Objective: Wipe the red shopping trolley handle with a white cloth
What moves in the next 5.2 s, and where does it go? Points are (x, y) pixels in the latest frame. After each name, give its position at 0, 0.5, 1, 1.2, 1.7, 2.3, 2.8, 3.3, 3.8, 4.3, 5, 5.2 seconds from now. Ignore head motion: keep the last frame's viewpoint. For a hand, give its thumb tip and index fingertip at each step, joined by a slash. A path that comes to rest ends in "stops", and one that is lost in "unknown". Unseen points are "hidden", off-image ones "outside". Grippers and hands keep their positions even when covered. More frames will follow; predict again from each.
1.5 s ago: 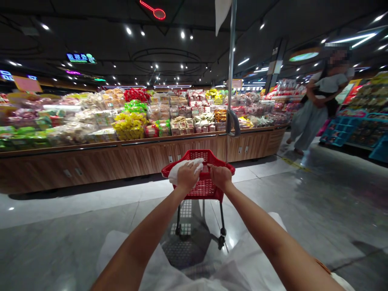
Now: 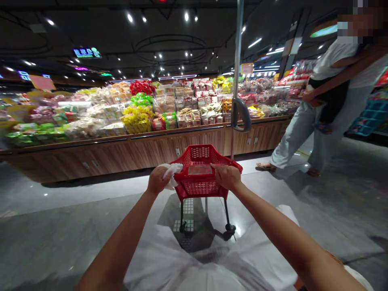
red shopping trolley: (201, 173) (195, 180) (196, 186) (196, 183) (204, 184) (203, 181) (204, 179) (207, 176) (210, 173) (210, 170) stops
white cloth: (172, 173) (167, 187) (175, 199) (193, 202) (204, 188) (209, 187) (181, 188) (186, 201) (196, 204) (194, 196) (205, 196) (200, 195)
left hand: (171, 172)/(172, 173) (159, 183)/(167, 184) (163, 197)/(173, 200) (187, 199)/(193, 201) (208, 191)/(207, 180) (213, 189)/(213, 180) (187, 189)/(184, 183) (183, 203)/(188, 196) (198, 210)/(202, 198) (199, 202)/(200, 192) (209, 202)/(212, 191) (197, 199)/(202, 192)
right hand: (215, 170)/(212, 163) (223, 176)/(217, 170) (232, 175)/(223, 171) (232, 170)/(222, 164) (236, 174)/(238, 179) (222, 181)/(226, 185) (219, 175)/(219, 175) (216, 176)/(217, 175) (204, 195)/(205, 201) (204, 202)/(204, 200) (215, 199)/(214, 200) (215, 200)/(213, 200)

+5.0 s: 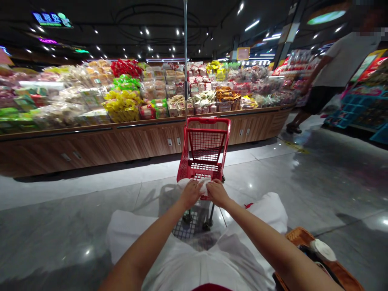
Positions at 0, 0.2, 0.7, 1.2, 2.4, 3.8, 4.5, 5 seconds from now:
red shopping trolley: (204, 159) (204, 159) (203, 160) (199, 158) (191, 159) (187, 158) stops
white cloth: (198, 187) (193, 186) (195, 189) (193, 183) (189, 186) (182, 185) (188, 186) (181, 185)
left hand: (202, 192)/(205, 182) (190, 190)/(195, 183) (195, 193)/(197, 183) (193, 187)/(197, 181) (193, 191)/(193, 184) (185, 191)/(186, 185) (190, 191)/(191, 185) (184, 191)/(185, 184)
right hand: (208, 189)/(207, 191) (208, 190)/(206, 190) (206, 191)/(205, 192) (201, 174)/(206, 176) (207, 184)/(208, 185) (202, 184)/(202, 185) (200, 186)/(199, 187) (202, 184)/(202, 184)

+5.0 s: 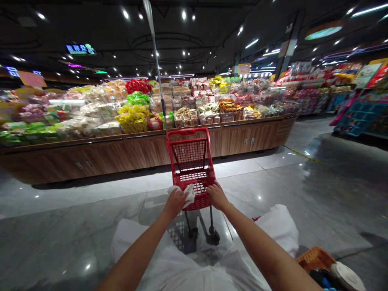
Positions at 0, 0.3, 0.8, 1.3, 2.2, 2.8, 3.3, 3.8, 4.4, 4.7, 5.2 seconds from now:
red shopping trolley: (192, 168) (192, 168) (196, 171) (203, 167) (194, 175) (193, 176) (193, 173) (196, 176) (207, 170) (210, 168) (211, 165)
white cloth: (186, 195) (194, 195) (186, 191) (209, 186) (172, 171) (179, 176) (187, 177) (160, 174) (180, 171) (178, 152) (199, 157)
left hand: (188, 201)/(189, 193) (197, 200)/(200, 194) (183, 195)/(188, 189) (206, 191)/(209, 184) (175, 175)/(181, 169) (178, 177)/(186, 171) (183, 180)/(190, 176) (151, 181)/(158, 179) (182, 172)/(184, 168) (183, 159)/(186, 153) (208, 162)/(210, 157)
right hand: (207, 194)/(206, 194) (207, 197)/(205, 197) (216, 192)/(215, 194) (215, 195)/(212, 194) (215, 192)/(213, 191) (219, 186)/(218, 187) (202, 187)/(200, 178) (213, 181)/(209, 177) (192, 164)/(191, 165) (213, 159)/(214, 166) (211, 163)/(214, 167)

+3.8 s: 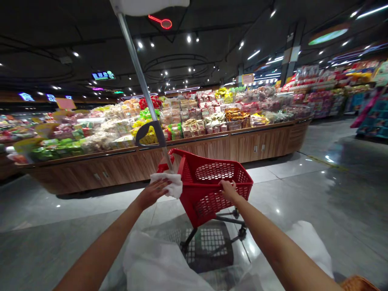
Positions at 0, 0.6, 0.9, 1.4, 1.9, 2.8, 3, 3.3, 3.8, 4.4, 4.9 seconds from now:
red shopping trolley: (206, 186) (217, 180) (220, 177) (220, 175) (222, 177) (210, 179) (211, 177) (209, 178) (204, 178) (201, 182) (202, 182)
white cloth: (170, 184) (190, 181) (188, 162) (208, 166) (207, 167) (208, 170) (195, 169) (197, 170) (184, 173) (199, 174) (195, 174)
left hand: (163, 191)/(169, 189) (192, 182)/(193, 178) (192, 169)/(196, 163) (217, 171)/(219, 166) (218, 167)/(219, 164) (216, 166)/(213, 166) (200, 164)/(199, 167) (209, 171)/(210, 168) (187, 170)/(186, 170) (211, 168)/(207, 169) (214, 172)/(211, 168)
right hand: (224, 191)/(219, 187) (202, 173)/(201, 175) (222, 168)/(223, 175) (220, 173)/(224, 176) (228, 175)/(229, 176) (225, 171)/(227, 176) (225, 171)/(227, 176) (226, 172)/(226, 176) (223, 171)/(224, 175) (225, 171)/(225, 174) (226, 171)/(226, 174)

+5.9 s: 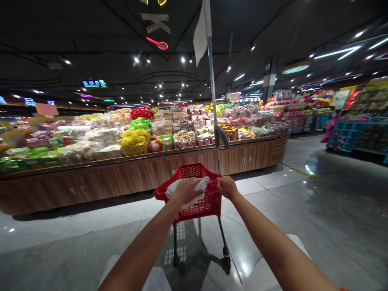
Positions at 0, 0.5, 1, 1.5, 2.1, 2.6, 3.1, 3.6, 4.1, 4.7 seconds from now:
red shopping trolley: (193, 196) (194, 194) (200, 191) (199, 193) (200, 196) (199, 197) (199, 200) (197, 203) (196, 203) (206, 197)
white cloth: (189, 191) (185, 189) (179, 194) (188, 201) (202, 199) (217, 200) (198, 204) (197, 210) (186, 211) (193, 224)
left hand: (203, 191)/(201, 180) (203, 187)/(203, 179) (180, 185)/(181, 185) (188, 195)/(191, 197) (204, 194)/(203, 195) (228, 192)/(226, 186) (211, 197)/(211, 190) (206, 204)/(204, 199) (195, 206)/(197, 200) (202, 215)/(199, 209)
right hand: (218, 182)/(218, 185) (210, 181)/(209, 183) (217, 176)/(213, 176) (210, 189)/(206, 192) (218, 193)/(220, 196) (231, 186)/(231, 189) (229, 188)/(231, 192) (229, 188)/(231, 192) (229, 187)/(231, 190) (205, 207)/(205, 210)

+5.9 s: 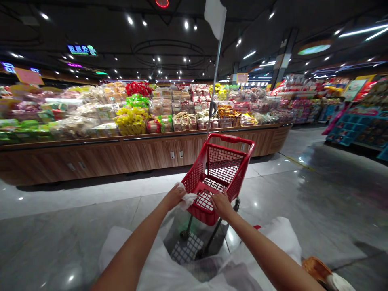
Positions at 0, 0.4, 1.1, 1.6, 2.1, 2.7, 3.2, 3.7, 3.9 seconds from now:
red shopping trolley: (215, 179) (215, 174) (214, 172) (211, 177) (212, 176) (201, 170) (191, 169) (191, 171) (194, 174)
white cloth: (186, 198) (194, 194) (200, 193) (200, 198) (197, 205) (194, 198) (190, 199) (187, 199) (187, 201)
left hand: (183, 198)/(186, 196) (193, 195)/(195, 193) (197, 193)/(199, 191) (197, 199)/(201, 193) (195, 207)/(199, 201) (193, 202)/(194, 196) (192, 200)/(191, 195) (190, 203)/(194, 196) (187, 204)/(191, 200)
right hand: (211, 199)/(211, 204) (210, 202)/(210, 203) (220, 199)/(218, 200) (206, 162)/(207, 165) (205, 208)/(203, 194) (210, 206)/(204, 197) (205, 203)/(199, 194) (205, 205)/(200, 195) (211, 203)/(206, 196)

